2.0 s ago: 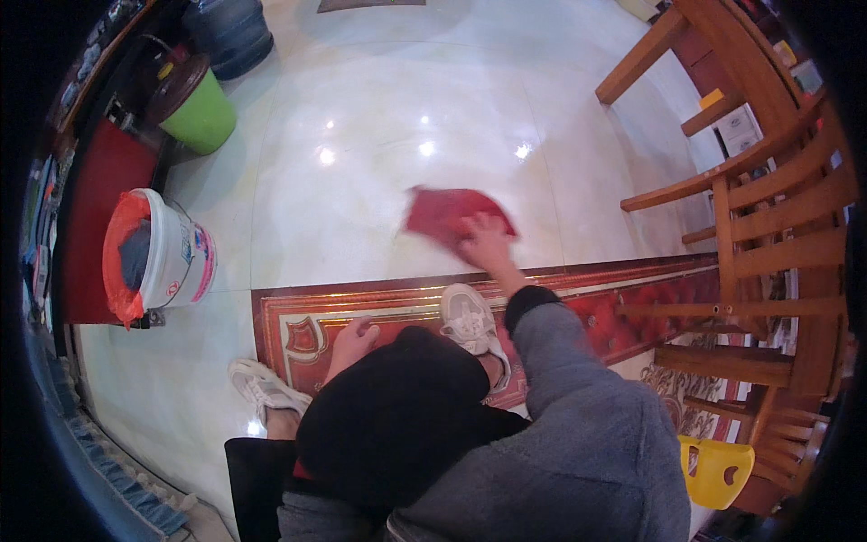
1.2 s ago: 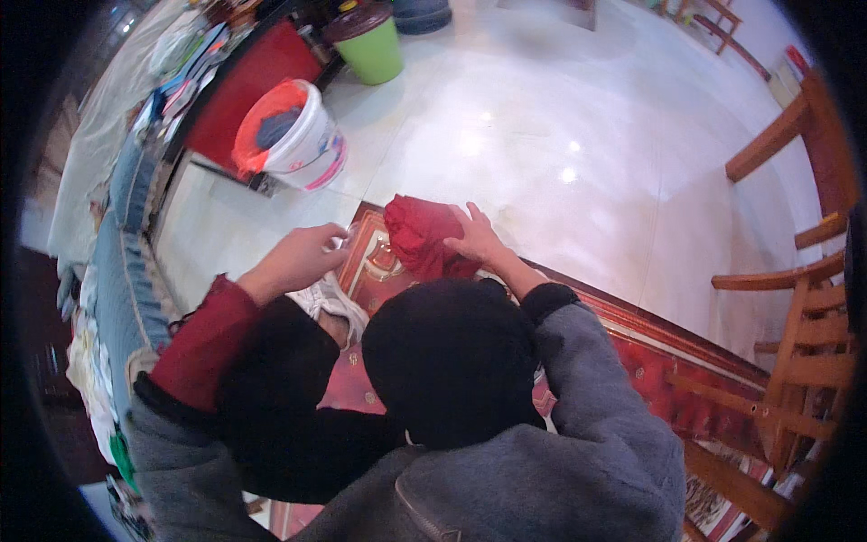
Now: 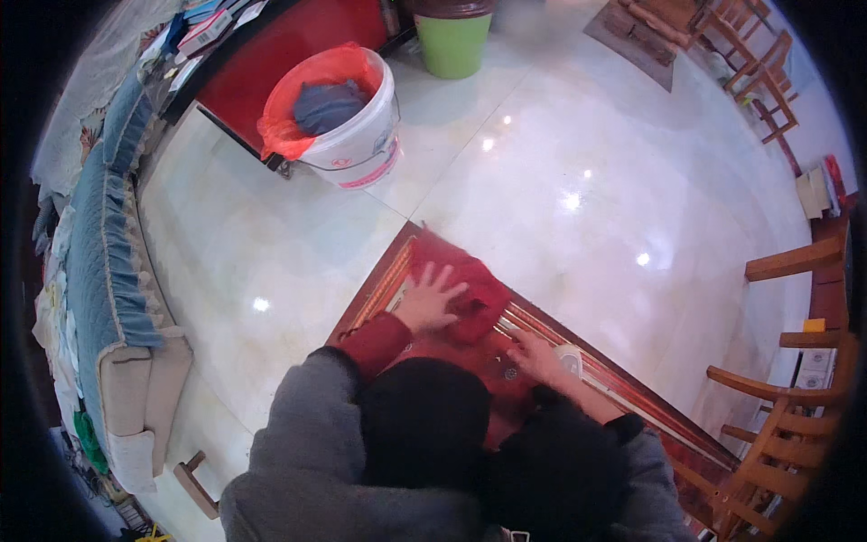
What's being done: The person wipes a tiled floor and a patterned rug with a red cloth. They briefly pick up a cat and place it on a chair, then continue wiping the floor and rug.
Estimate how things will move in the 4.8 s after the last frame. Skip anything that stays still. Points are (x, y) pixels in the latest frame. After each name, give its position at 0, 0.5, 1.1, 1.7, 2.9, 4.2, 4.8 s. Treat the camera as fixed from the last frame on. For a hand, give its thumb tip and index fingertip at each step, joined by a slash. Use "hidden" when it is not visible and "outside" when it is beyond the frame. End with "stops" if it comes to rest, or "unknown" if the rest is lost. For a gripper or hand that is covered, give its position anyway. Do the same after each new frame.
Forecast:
red cloth: (458, 282) (312, 317) (426, 282) (278, 350) (504, 354) (519, 326) (580, 425)
left hand: (453, 321)/(461, 285) (341, 319)/(312, 301) (433, 317)/(435, 284) (293, 340)/(269, 341) (464, 382)/(486, 363) (469, 389)/(473, 371) (506, 386)/(523, 355)
right hand: (508, 352)/(508, 333) (495, 348)/(490, 336) (516, 341)/(511, 329) (494, 355)/(489, 343) (494, 496)/(496, 487) (498, 343)/(513, 316) (566, 424)/(596, 413)

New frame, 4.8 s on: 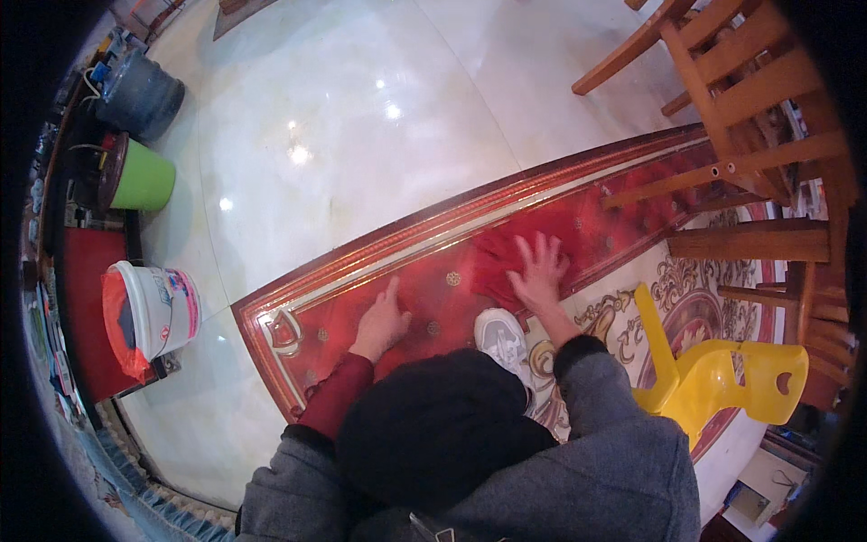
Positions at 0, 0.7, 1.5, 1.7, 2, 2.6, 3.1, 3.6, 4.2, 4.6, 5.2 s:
red cloth: (519, 264) (440, 178) (404, 302) (437, 253) (470, 171) (401, 329) (411, 306) (393, 369) (443, 440) (423, 397) (438, 384)
left hand: (407, 317)/(393, 281) (390, 280)/(377, 257) (386, 341)/(373, 313) (384, 340)/(371, 317) (372, 347)/(357, 328) (399, 385)/(381, 362) (407, 405)/(377, 387) (451, 399)/(431, 378) (414, 463)/(406, 459) (421, 524)/(408, 517) (432, 490)/(422, 479)
right hand: (509, 276)/(518, 240) (437, 206)/(431, 177) (423, 340)/(396, 326) (447, 271)/(432, 247) (438, 186)/(453, 162) (433, 341)/(405, 342) (408, 333)/(395, 303) (488, 474)/(457, 472) (486, 442)/(476, 437) (435, 402)/(418, 380) (453, 376)/(434, 372)

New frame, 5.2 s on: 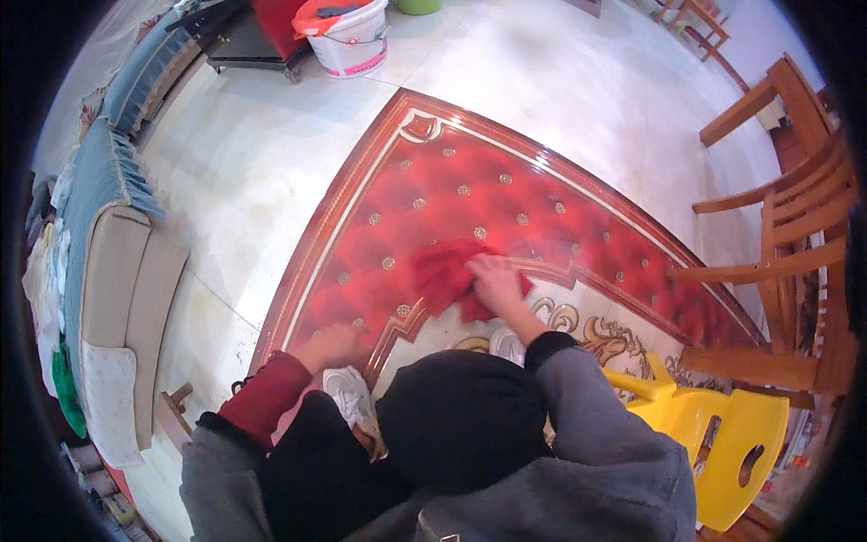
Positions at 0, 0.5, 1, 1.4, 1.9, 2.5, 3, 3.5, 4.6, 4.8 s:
red cloth: (465, 278) (517, 217) (417, 291) (513, 173) (351, 269) (323, 278) (345, 320) (312, 225) (314, 297) (324, 263)
left hand: (365, 347)/(363, 334) (358, 300)/(353, 288) (360, 306)/(350, 282) (355, 296)/(347, 278) (348, 301)/(336, 283) (341, 296)/(324, 269) (350, 339)/(344, 317) (337, 247)/(326, 215) (347, 311)/(336, 285) (350, 291)/(342, 258)
right hand: (482, 282)/(473, 265) (487, 224)/(505, 201) (441, 291)/(425, 277) (499, 175)/(515, 163) (349, 300)/(341, 275) (416, 277)/(403, 263) (407, 301)/(391, 291) (345, 254)/(334, 227) (348, 294)/(352, 285) (372, 250)/(378, 243)

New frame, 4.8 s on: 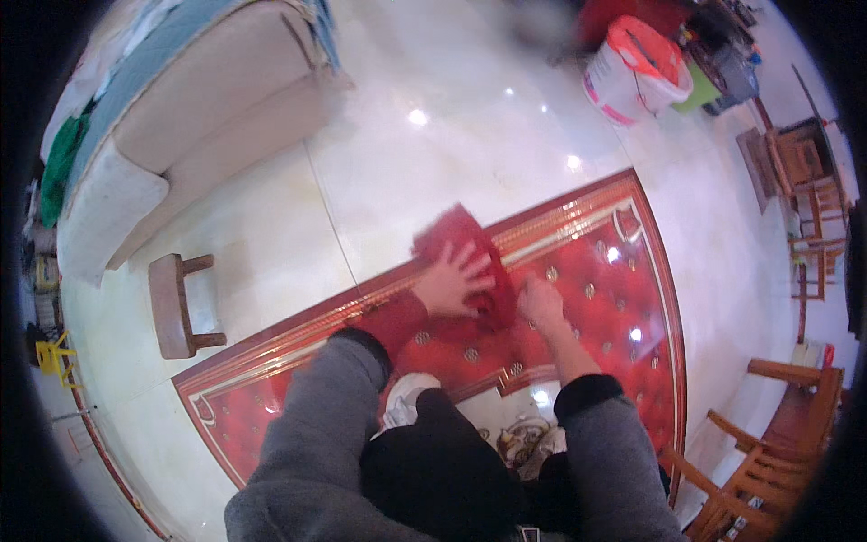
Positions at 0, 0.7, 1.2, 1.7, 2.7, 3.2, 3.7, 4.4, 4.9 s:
red cloth: (467, 263) (421, 293) (492, 347) (553, 360) (529, 431) (524, 404) (483, 376) (579, 358) (433, 395)
left hand: (474, 309)/(490, 274) (453, 298)/(427, 272) (473, 352)/(501, 346) (536, 392)/(561, 373) (520, 423)/(517, 403) (387, 468)/(388, 445) (375, 434)/(379, 404) (429, 357)/(435, 330) (296, 330)/(291, 312)
right hand: (521, 289)/(527, 285) (557, 410)/(548, 399) (537, 461)/(533, 446) (553, 477)/(552, 461) (438, 537)/(436, 519) (475, 439)/(492, 412) (446, 379)/(481, 354) (561, 337)/(592, 334) (422, 404)/(398, 390)

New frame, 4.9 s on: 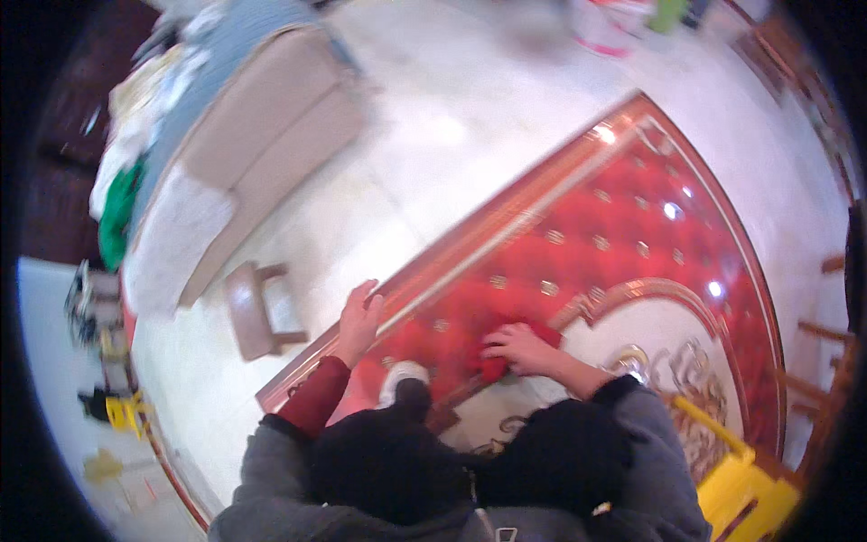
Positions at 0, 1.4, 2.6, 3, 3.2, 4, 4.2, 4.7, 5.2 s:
red cloth: (522, 348) (482, 247) (305, 373) (310, 273) (266, 344) (492, 321) (481, 333) (535, 300) (604, 308)
left hand: (375, 301)/(368, 287) (303, 234)/(291, 223) (332, 364)/(313, 357) (336, 280)/(321, 259) (286, 333)/(268, 331) (511, 350)/(517, 309) (487, 363)/(507, 327) (543, 310)/(530, 278) (529, 339)/(530, 317)
right hand: (512, 361)/(486, 349) (480, 276)/(485, 242) (387, 347)/(391, 340) (414, 332)/(416, 326) (408, 338)/(410, 333) (579, 384)/(579, 372) (559, 416)/(556, 404) (573, 386)/(577, 367) (561, 325)/(584, 290)

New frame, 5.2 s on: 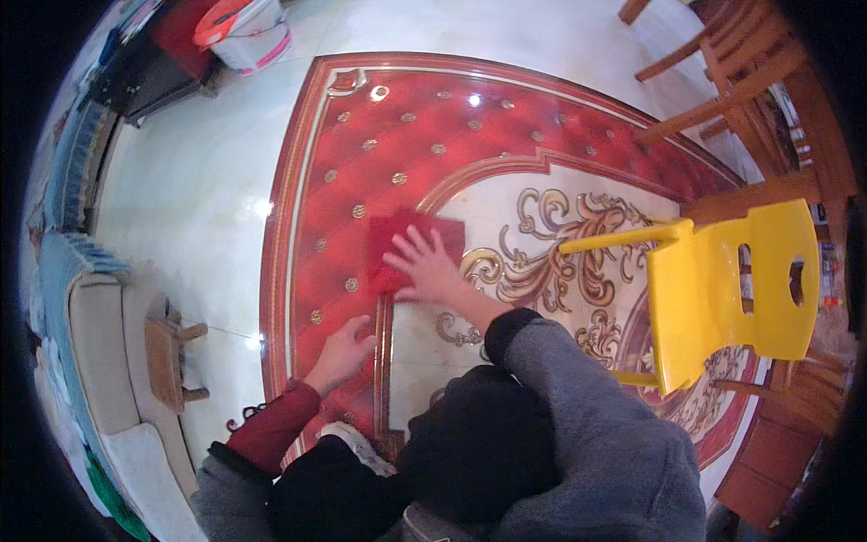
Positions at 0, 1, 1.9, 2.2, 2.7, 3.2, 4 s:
red cloth: (413, 253) (496, 299) (511, 292) (511, 292) (511, 292) hidden hidden
yellow plastic chair: (722, 289) (722, 289) (719, 256) (721, 211) (85, 342) outside (179, 495)
left hand: (373, 337)/(365, 317) (382, 322)/(379, 308) (467, 262)/(443, 266) (422, 279)/(406, 286) (157, 385)/(176, 321) outside/(288, 533) (251, 507)/(249, 504)
right hand: (401, 296)/(389, 254) (481, 337)/(470, 308) (697, 309)/(678, 295) (709, 256)/(689, 245) (397, 181)/(364, 169) (230, 505)/(206, 467) (320, 295)/(316, 278)

